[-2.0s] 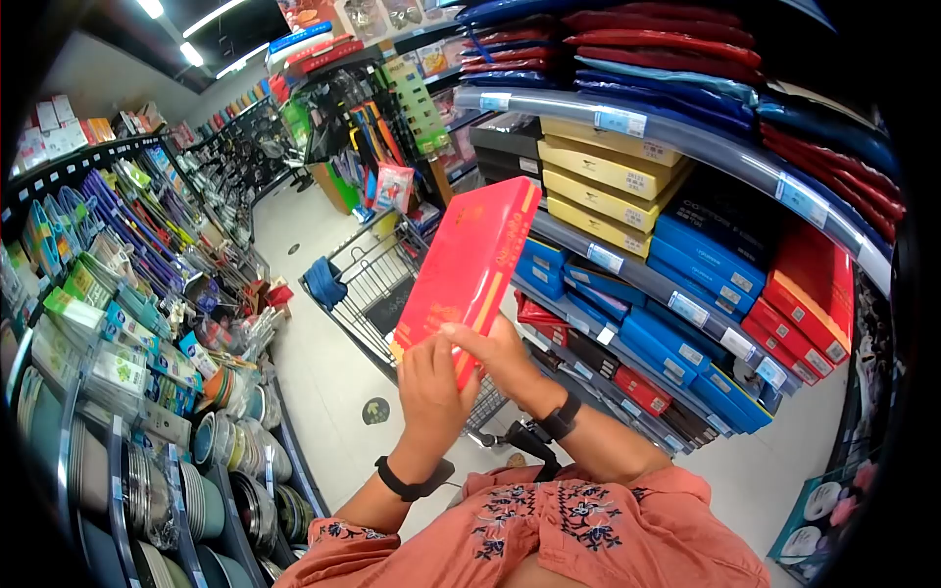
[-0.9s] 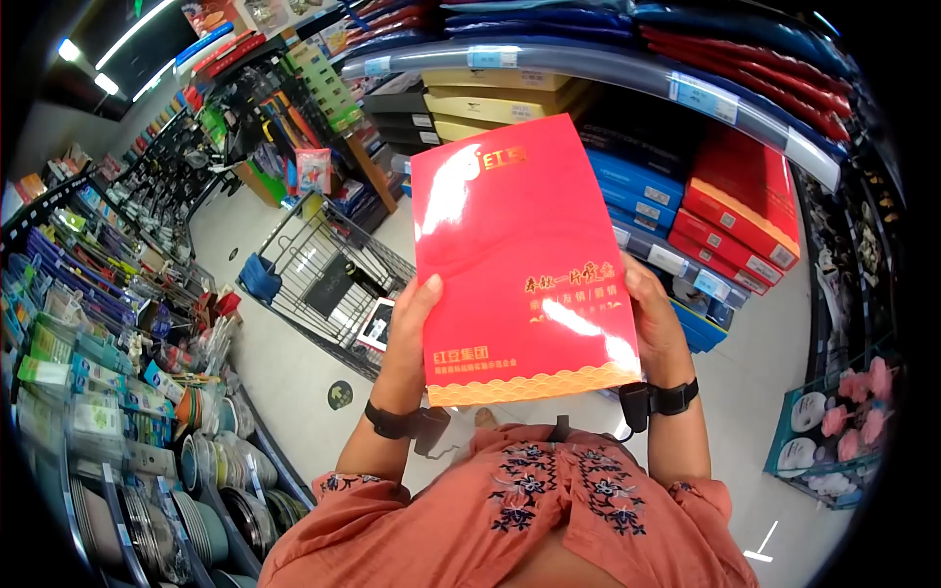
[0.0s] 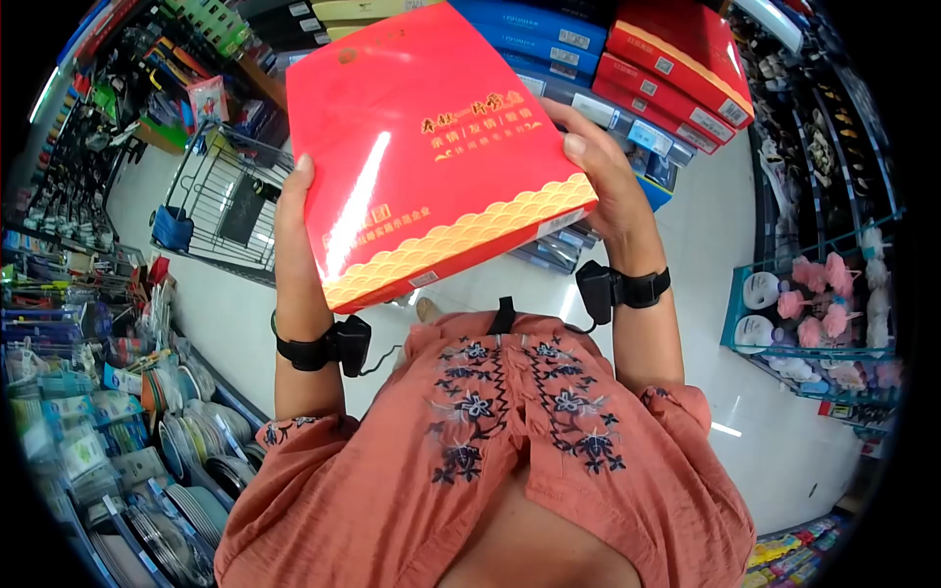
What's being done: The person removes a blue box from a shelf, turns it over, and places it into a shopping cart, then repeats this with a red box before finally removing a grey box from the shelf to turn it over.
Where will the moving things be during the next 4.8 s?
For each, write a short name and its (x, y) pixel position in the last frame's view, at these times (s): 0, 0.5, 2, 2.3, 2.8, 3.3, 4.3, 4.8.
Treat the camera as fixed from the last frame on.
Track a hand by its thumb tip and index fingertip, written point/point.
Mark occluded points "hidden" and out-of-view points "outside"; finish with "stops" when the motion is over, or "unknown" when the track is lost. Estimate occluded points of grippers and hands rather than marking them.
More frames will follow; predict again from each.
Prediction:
red box with gold trim: (426, 154) (410, 177) (416, 159) (431, 142) (577, 126) (682, 72) (693, 38) (695, 34)
left hand: (307, 156)/(352, 151) (284, 181)/(320, 166) (315, 202)/(334, 168) (322, 193)/(346, 155) (454, 102)/(493, 88) (633, 103)/(594, 33) (661, 33)/outside (629, 32)/outside
right hand: (568, 133)/(530, 107) (533, 110)/(491, 123) (544, 197)/(524, 139) (572, 200)/(550, 135) (723, 227)/(701, 153) (781, 150)/(763, 128) (760, 81)/(756, 81) (767, 106)/(778, 110)

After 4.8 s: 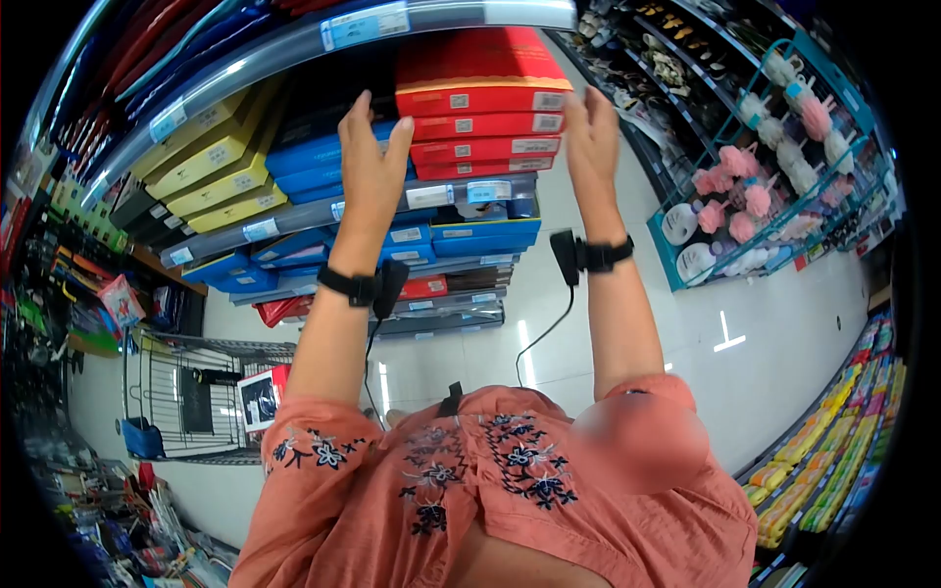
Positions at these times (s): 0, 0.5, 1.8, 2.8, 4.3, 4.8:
red clothing box with white-framed window: (262, 398) (262, 398) (268, 400) (272, 397) (237, 400) (283, 374)
left hand: (410, 122)/(369, 95) (273, 352)/(273, 351) (277, 413)/(291, 418) (279, 410)/(295, 411) (230, 432)/(235, 430) (280, 434)/(266, 427)
right hand: (571, 97)/(587, 87) (386, 302)/(389, 292) (300, 372)/(310, 370) (316, 383)/(328, 381) (276, 408)/(283, 397) (270, 412)/(289, 393)

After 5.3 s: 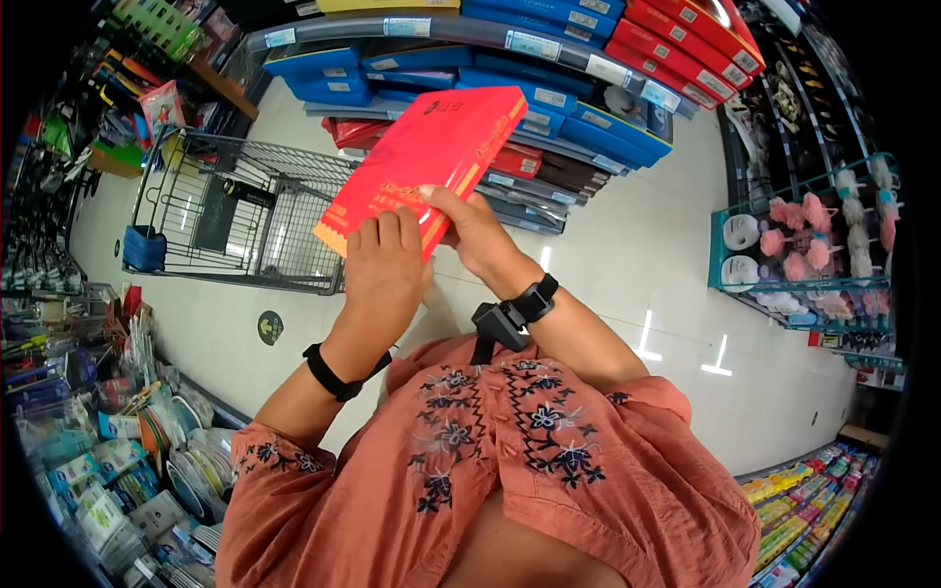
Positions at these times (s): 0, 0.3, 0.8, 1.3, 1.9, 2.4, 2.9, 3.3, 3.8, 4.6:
red clothing box with white-framed window: (423, 169) (418, 170) (416, 187) (425, 191) (411, 148) (329, 110) (278, 111) (322, 117) (368, 113) (386, 123)
left hand: (423, 259)/(404, 210) (438, 264)/(409, 214) (330, 205)/(344, 208) (342, 211)/(345, 201) (333, 171)/(349, 158) (314, 154)/(357, 147) (290, 151)/(366, 149) (335, 158)/(398, 174) (327, 167)/(375, 168) (307, 137)/(330, 136)
right hand: (429, 187)/(416, 184) (466, 192)/(446, 181) (492, 201)/(455, 185) (504, 204)/(467, 182) (467, 173)/(446, 146) (284, 134)/(330, 139) (405, 106)/(410, 98) (406, 126)/(406, 122) (431, 113)/(437, 100) (448, 110)/(458, 106)

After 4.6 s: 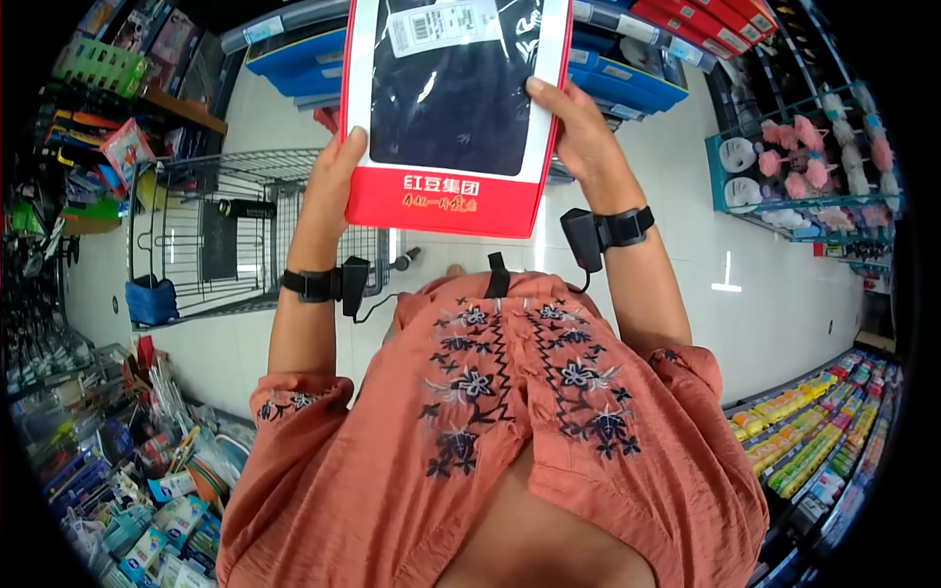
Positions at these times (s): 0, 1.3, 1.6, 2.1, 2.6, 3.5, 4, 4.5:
red clothing box with white-framed window: (453, 100) (407, 94) (397, 90) (392, 86) (391, 80) (400, 71) (500, 16) (704, 27)
left hand: (358, 127)/(377, 123) (324, 127)/(351, 122) (318, 137)/(341, 132) (313, 143)/(330, 129) (314, 145)/(324, 127) (316, 138)/(326, 118) (370, 64)/(393, 49) outside/(612, 7)
right hand: (531, 83)/(522, 76) (456, 159)/(493, 90) (462, 164)/(484, 86) (485, 165)/(494, 97) (485, 164)/(498, 98) (496, 162)/(510, 93) (593, 132)/(618, 76) (770, 131)/(761, 98)

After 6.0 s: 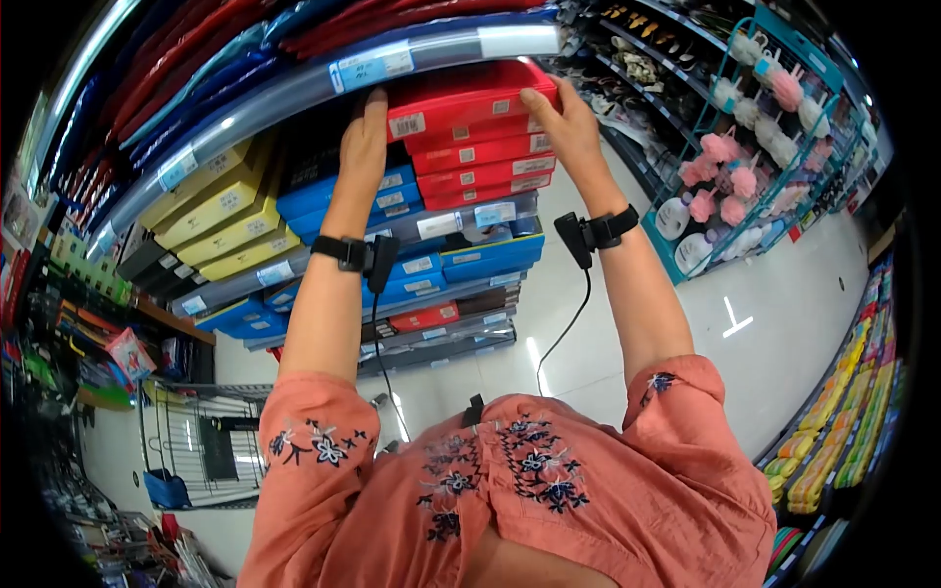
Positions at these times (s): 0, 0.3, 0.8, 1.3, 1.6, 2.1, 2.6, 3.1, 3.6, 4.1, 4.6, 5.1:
left hand: (378, 92)/(388, 111) (393, 101)/(404, 116) (382, 96)/(400, 105) (385, 113)/(386, 102) (386, 108)/(389, 110) (377, 93)/(381, 99) (386, 92)/(387, 102) (378, 104)/(390, 121) (371, 102)/(382, 116) (374, 93)/(383, 99) (373, 99)/(385, 101) (380, 90)/(390, 102)
right hand: (522, 92)/(538, 81) (536, 93)/(544, 84) (528, 85)/(530, 81) (539, 91)/(536, 77) (546, 86)/(544, 84) (531, 82)/(536, 76) (525, 101)/(537, 90) (537, 108)/(544, 93) (554, 109)/(545, 94) (575, 86)/(549, 80) (554, 74)/(520, 75) (547, 79)/(521, 76)

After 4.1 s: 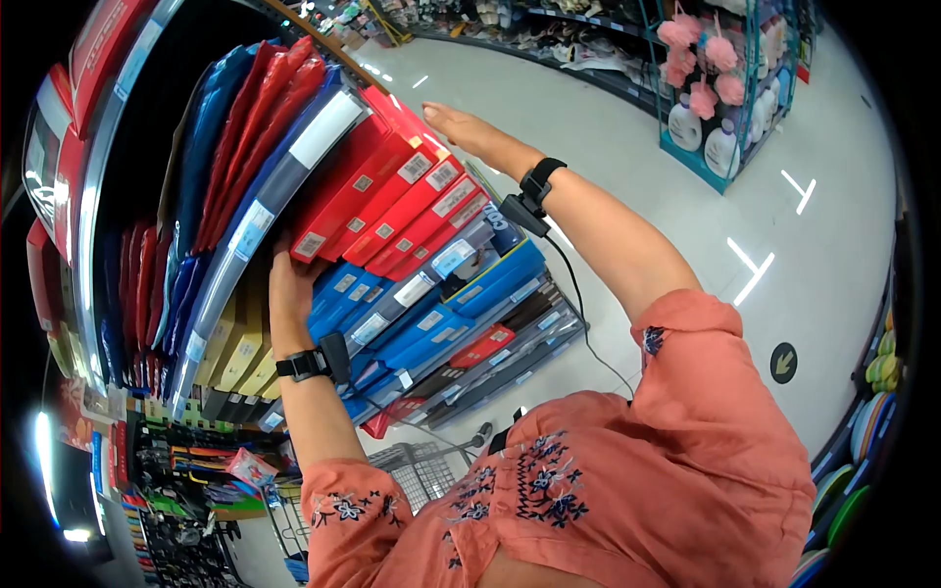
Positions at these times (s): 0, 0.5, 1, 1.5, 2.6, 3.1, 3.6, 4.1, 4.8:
left hand: (280, 232)/(299, 222) (286, 234)/(302, 222) (283, 227)/(307, 220) (310, 359)/(328, 341) (323, 258)/(330, 254) (329, 251)/(327, 245) (329, 256)/(332, 248) (367, 344)/(368, 329) (379, 465)/(386, 460)
right hand: (426, 107)/(417, 109) (399, 112)/(389, 124) (404, 117)/(398, 120) (456, 202)/(449, 193) (431, 160)/(439, 142) (433, 154)/(432, 142) (439, 152)/(435, 147) (460, 222)/(454, 203) (402, 426)/(412, 412)

